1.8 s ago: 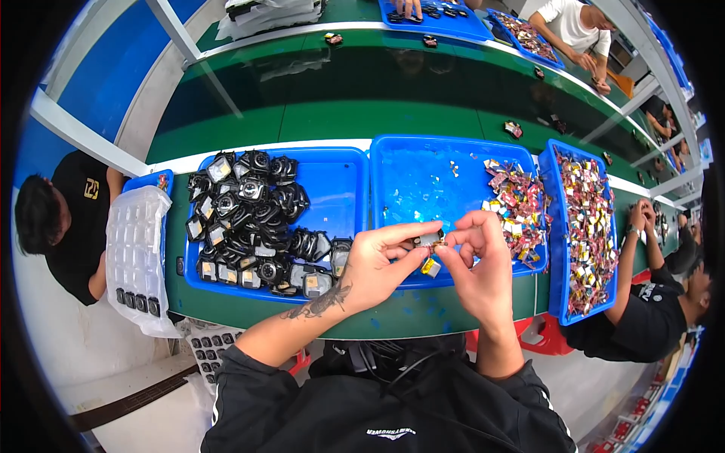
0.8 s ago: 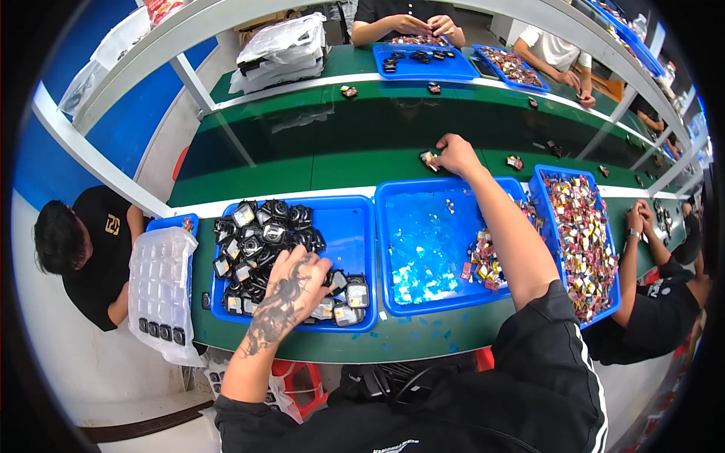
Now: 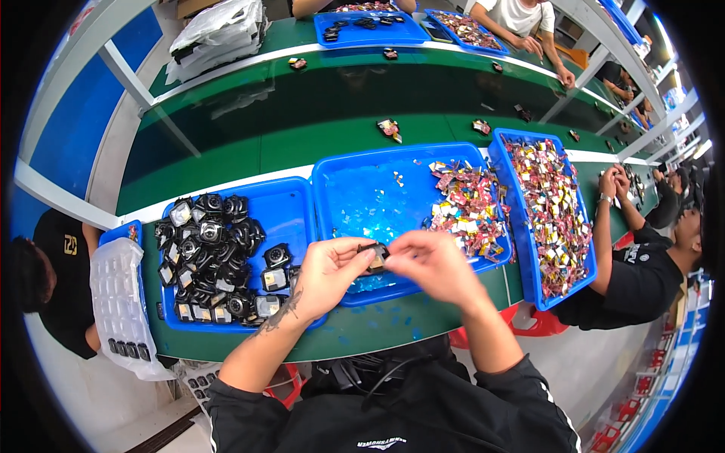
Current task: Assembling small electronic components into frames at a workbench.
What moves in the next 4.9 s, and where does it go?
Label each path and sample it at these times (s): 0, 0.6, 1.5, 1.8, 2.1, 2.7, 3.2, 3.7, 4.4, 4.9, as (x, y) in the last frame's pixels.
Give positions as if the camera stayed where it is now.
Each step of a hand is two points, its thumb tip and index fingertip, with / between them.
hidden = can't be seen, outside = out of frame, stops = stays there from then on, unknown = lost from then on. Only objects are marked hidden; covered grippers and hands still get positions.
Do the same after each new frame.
black watch case: (372, 257) (334, 243) (337, 233) (375, 255) (370, 254) (361, 248) (359, 249) (367, 259) (380, 242) (379, 242)
red circuit board with battery: hidden hidden (442, 214) (403, 267) (393, 260) (387, 247) (381, 254) (382, 274) (389, 276) (382, 270)
left hand: (370, 251)/(377, 238) (344, 240)/(334, 231) (357, 249)/(366, 232) (393, 284)/(397, 262) (387, 272)/(390, 261) (378, 255)/(383, 250) (376, 257)/(380, 252) (379, 255)/(392, 246) (372, 263)/(377, 228) (371, 265)/(376, 229)
right hand: (389, 253)/(397, 243) (450, 219)/(456, 217) (452, 227)/(452, 223) (401, 272)/(407, 260) (392, 258)/(401, 253) (396, 246)/(397, 236) (387, 258)/(388, 254) (398, 257)/(394, 245) (387, 257)/(386, 248) (386, 256)/(383, 250)

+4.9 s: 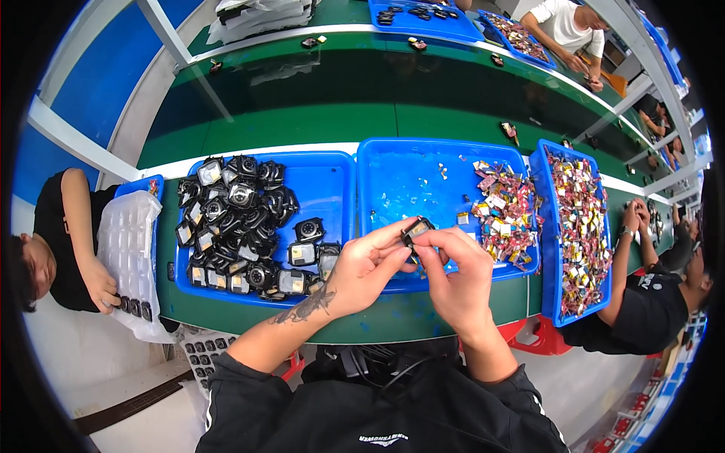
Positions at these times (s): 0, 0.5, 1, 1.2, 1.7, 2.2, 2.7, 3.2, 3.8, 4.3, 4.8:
black watch case: (418, 232) (417, 230) (418, 230) (418, 232) (423, 236) (425, 238) (418, 250) (421, 240) (411, 233) (431, 122) (492, 130)
red circuit board with battery: (417, 260) (416, 258) (416, 263) (417, 263) (428, 264) (438, 255) (429, 262) (432, 255) (415, 255) (436, 127) (495, 133)
black watch case: (309, 230) (309, 230) (309, 230) (309, 230) (309, 230) (309, 230) (309, 230) (309, 230) (309, 230) (338, 221) (374, 210)
left hand: (407, 254)/(415, 218) (405, 253)/(412, 217) (407, 254)/(413, 216) (408, 256)/(414, 221) (406, 251)/(411, 213) (402, 256)/(430, 244) (413, 264)/(421, 250) (415, 259)/(423, 231) (408, 248)/(419, 224) (321, 223)/(311, 196) (376, 207)/(388, 191)
right hand: (424, 247)/(422, 241) (420, 245)/(421, 238) (420, 245)/(421, 238) (418, 245)/(422, 241) (437, 241)/(453, 231) (433, 258)/(439, 248) (441, 265)/(443, 255) (429, 254)/(443, 241) (418, 241)/(427, 217) (443, 118)/(449, 109) (476, 193)/(477, 183)

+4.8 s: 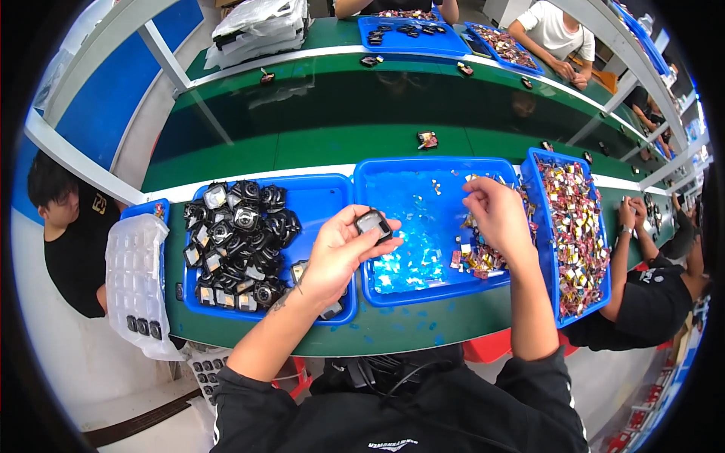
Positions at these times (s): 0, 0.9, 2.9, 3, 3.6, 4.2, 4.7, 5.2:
black watch case: (373, 226) (386, 249) (387, 246) (391, 246) (407, 242) (410, 247) (414, 260) (399, 237)
red circuit board with battery: hidden (414, 268) (401, 281) (403, 277) (404, 278) (412, 280) (414, 292) (412, 261)
left hand: (375, 224)/(386, 209) (416, 271)/(412, 265) (382, 243)/(374, 232) (389, 245)/(383, 232) (399, 259)/(402, 238) (400, 265)/(404, 246) (395, 271)/(400, 251) (390, 251)/(386, 216)
right hand: (471, 206)/(472, 196) (421, 255)/(424, 252) (405, 264)/(405, 253) (408, 260)/(408, 250) (413, 255)/(415, 248) (414, 257)/(417, 253) (414, 258)/(441, 254) (420, 275)/(425, 261)

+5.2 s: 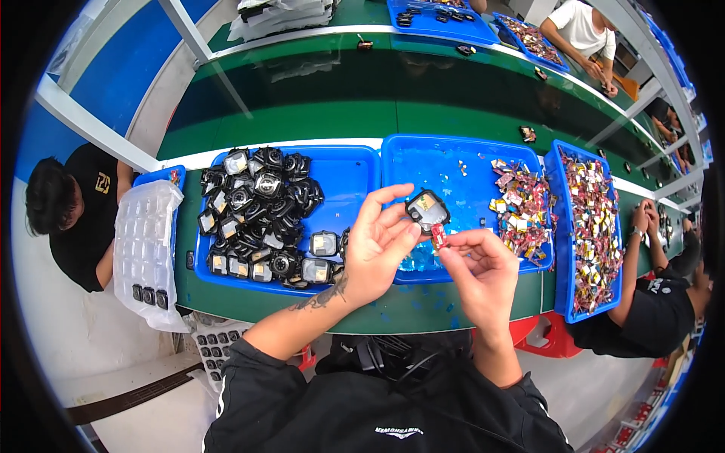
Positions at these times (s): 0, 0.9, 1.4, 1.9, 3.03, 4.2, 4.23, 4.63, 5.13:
black watch case: (427, 211) (426, 241) (435, 226) (429, 232) (478, 116) stops
red circuit board with battery: (438, 237) (441, 251) (442, 241) (433, 244) (476, 113) stops
black watch case: (324, 242) (324, 242) (324, 242) (324, 242) (410, 210) (417, 235) (415, 232) (404, 226) (427, 222)
red circuit board with battery: hidden hidden hidden hidden hidden (447, 258) (447, 256) (428, 238) (430, 252)
left hand: (415, 225)/(412, 190) (429, 262)/(436, 254) (426, 252)/(439, 228) (428, 250)/(435, 215) (421, 214)/(425, 194) (434, 261)/(439, 250) (434, 261)/(439, 249) (431, 248)/(431, 238) (422, 240)/(428, 198)
right hand: (443, 253)/(448, 238) (446, 257)/(453, 244) (444, 242)/(460, 228) (440, 239)/(456, 217) (433, 214)/(432, 207) (451, 248)/(447, 250) (451, 247)/(446, 251) (448, 234)/(446, 213) (435, 234)/(433, 222)

